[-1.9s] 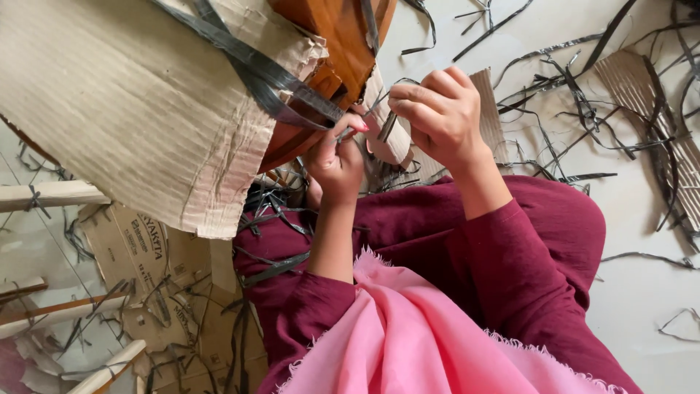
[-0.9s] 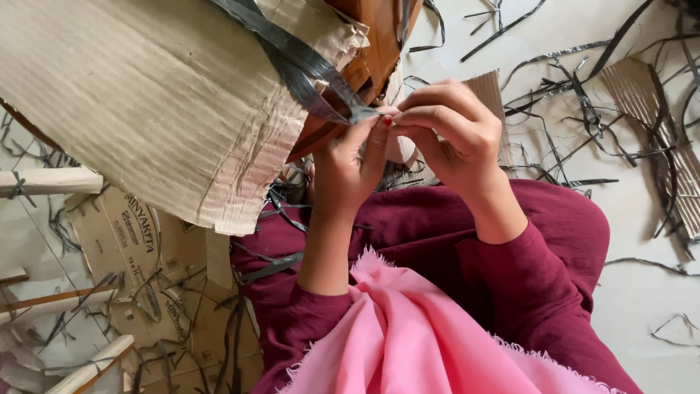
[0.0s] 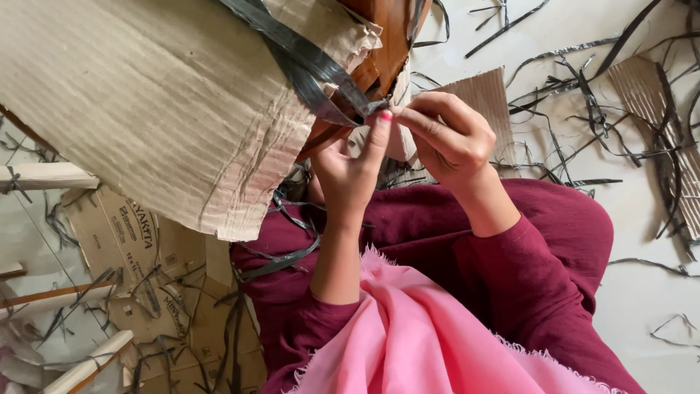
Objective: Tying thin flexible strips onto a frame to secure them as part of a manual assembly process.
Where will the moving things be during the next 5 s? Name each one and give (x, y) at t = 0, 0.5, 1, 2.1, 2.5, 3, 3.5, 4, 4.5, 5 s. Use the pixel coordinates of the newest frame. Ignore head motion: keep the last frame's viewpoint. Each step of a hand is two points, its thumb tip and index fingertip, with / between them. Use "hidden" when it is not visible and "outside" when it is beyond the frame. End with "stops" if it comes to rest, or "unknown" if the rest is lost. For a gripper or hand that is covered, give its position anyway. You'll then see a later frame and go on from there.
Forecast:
left hand: (395, 116)/(363, 104) (392, 114)/(373, 113) (397, 123)/(373, 128) (384, 141)/(360, 135) (372, 134)/(359, 132) (369, 130)/(352, 120) (356, 178)/(346, 170) (356, 211)/(356, 207) (354, 206)/(350, 204) (361, 184)/(372, 192)
right hand: (410, 110)/(394, 120) (408, 106)/(393, 116) (390, 114)/(391, 122) (392, 115)/(389, 123) (392, 116)/(390, 122) (438, 90)/(419, 97) (413, 180)/(417, 179) (395, 183)/(403, 181) (350, 192)/(352, 188) (407, 144)/(404, 153)

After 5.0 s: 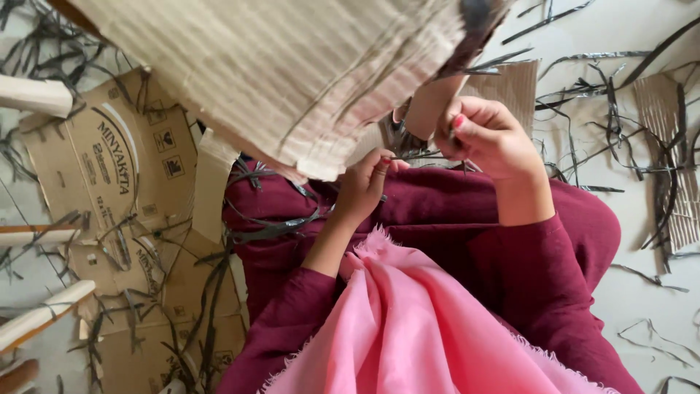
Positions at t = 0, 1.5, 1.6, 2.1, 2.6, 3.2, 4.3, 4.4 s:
black plastic strip: (421, 153) hidden hidden (409, 96) (406, 101) (447, 145) (431, 120) (429, 120)
left hand: (391, 155)/(399, 166) (414, 87)/(405, 76) (420, 83)/(417, 88) (406, 96)/(405, 104) (384, 118)/(391, 115) (442, 155)/(440, 155) (438, 108)/(436, 107) (438, 105)/(434, 103)
right hand: (455, 118)/(448, 128) (490, 68)/(483, 69) (478, 66)/(470, 67) (463, 75)/(461, 81) (461, 79)/(465, 80) (454, 133)/(460, 137) (446, 122)/(440, 127) (446, 121)/(438, 127)

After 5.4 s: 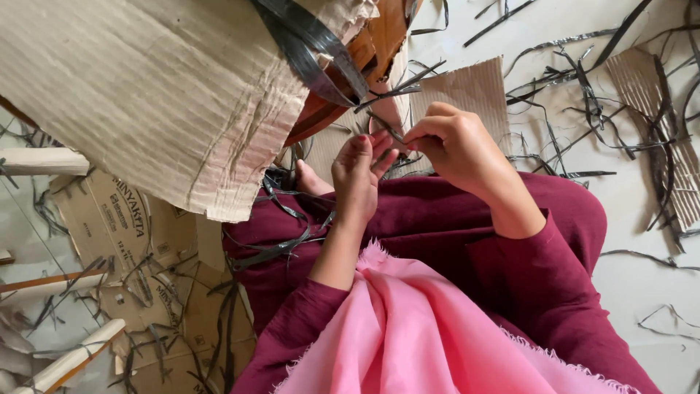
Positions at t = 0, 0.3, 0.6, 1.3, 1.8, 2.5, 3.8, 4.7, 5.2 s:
black plastic strip: (389, 130) (385, 132) (377, 145) (376, 127) (384, 117) (388, 130) (394, 123) stops
left hand: (367, 135)/(375, 140) (393, 142)/(398, 150) (379, 147)/(381, 154) (364, 132)/(359, 135) (346, 127)/(335, 124) (388, 133)/(387, 131) (395, 126)/(390, 128) (384, 131)/(363, 115) (386, 130)/(360, 111)
right hand: (411, 143)/(409, 143) (403, 150)/(402, 147) (399, 153)/(395, 150) (399, 142)/(398, 157) (417, 104)/(420, 114) (417, 111)/(421, 121) (402, 122)/(403, 128) (404, 125)/(402, 132) (402, 129)/(398, 130)

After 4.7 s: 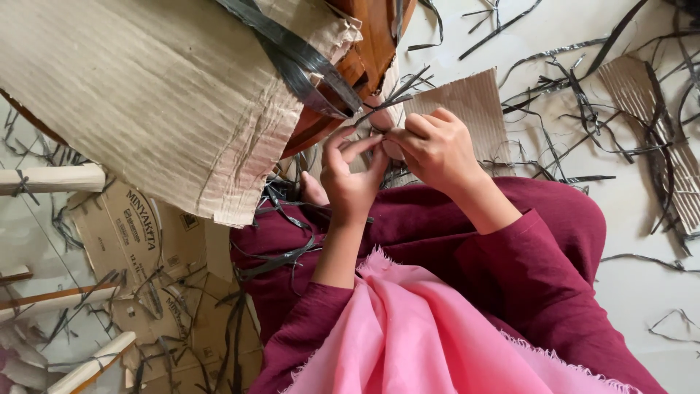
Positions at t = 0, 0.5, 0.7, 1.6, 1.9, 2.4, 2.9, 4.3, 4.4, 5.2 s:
black plastic strip: (384, 132) (383, 133) (384, 134) (399, 128) (405, 130) stops
thin black plastic strip: hidden hidden hidden hidden hidden (392, 179) (393, 201) (370, 183) (379, 181) (463, 69)
left hand: (379, 140)/(358, 126) (381, 140)/(357, 123) (385, 141)/(362, 127) (371, 161)/(361, 152) (404, 207)/(407, 199) (397, 214)/(405, 207) (397, 215)/(401, 208) (333, 194)/(350, 210) (337, 198)/(352, 212) (378, 221)/(381, 210)
right hand: (397, 135)/(396, 141) (396, 138)/(392, 139) (394, 144)/(392, 141) (439, 152)/(438, 145) (440, 163)/(438, 160) (399, 178)/(413, 174) (393, 200)/(404, 205) (393, 180)/(391, 182) (413, 173)/(412, 174) (494, 67)/(492, 66)

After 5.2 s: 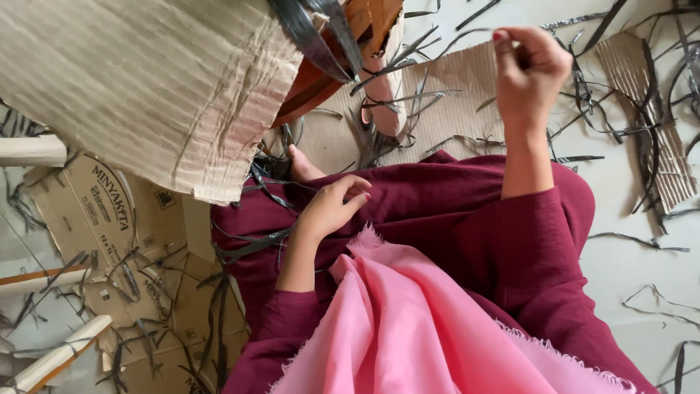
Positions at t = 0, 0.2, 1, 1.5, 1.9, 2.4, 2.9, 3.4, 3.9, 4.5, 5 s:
thin black plastic strip: (462, 35) (454, 19) (412, 82) (372, 115) (409, 109) (394, 132) (386, 135) (393, 131) (386, 130) stops
left hand: (366, 198)/(369, 188) (366, 195)/(370, 185) (347, 96)/(347, 78) (359, 119)/(366, 121) (374, 150)/(372, 150) (393, 133)/(399, 130) (395, 141)/(406, 126) (388, 137)/(391, 129) (378, 137)/(381, 130) (376, 134)/(384, 133) (378, 134)/(386, 134)
right hand: (494, 34)/(493, 33) (498, 28)/(498, 25) (412, 85)/(407, 86) (416, 91)/(408, 97) (409, 104)/(412, 106) (408, 148)/(409, 150) (394, 150)/(390, 148) (416, 140)/(400, 141) (396, 143)/(404, 136) (459, 264)/(467, 267) (592, 346)/(601, 328)

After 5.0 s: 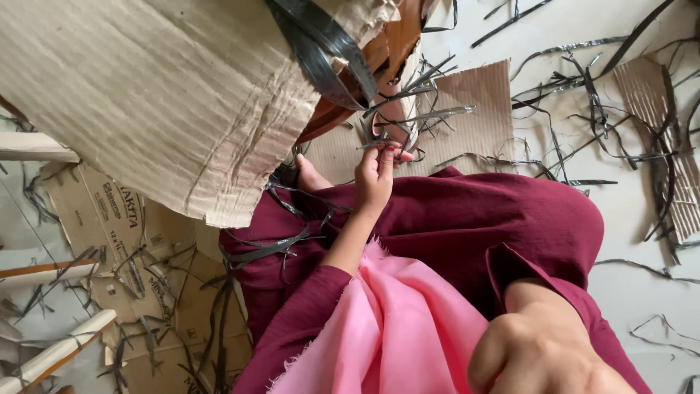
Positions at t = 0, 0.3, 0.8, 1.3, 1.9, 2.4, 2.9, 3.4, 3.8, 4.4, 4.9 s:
thin black plastic strip: (398, 142) (398, 141) (390, 137) (392, 134) (396, 142) (391, 146) (398, 155) (399, 142) (393, 148) (414, 136) (414, 134)
left hand: (389, 147)/(397, 147) (388, 146)/(396, 146) (386, 145)/(393, 144) (397, 142)/(396, 140) (394, 140)/(395, 137) (378, 138)/(381, 129) (389, 153)/(389, 153) (360, 151)/(353, 147) (350, 162)/(349, 171) (404, 145)/(400, 143) (409, 144)/(402, 144)
right hand: (604, 393)/(613, 372) (560, 388)/(582, 368) (501, 345)/(545, 338) (409, 164)/(408, 157) (404, 160)/(398, 162) (404, 159)/(403, 160) (403, 167)/(402, 158) (431, 137)/(430, 134) (429, 123)/(427, 119) (430, 121)/(429, 118) (429, 117)/(424, 117)

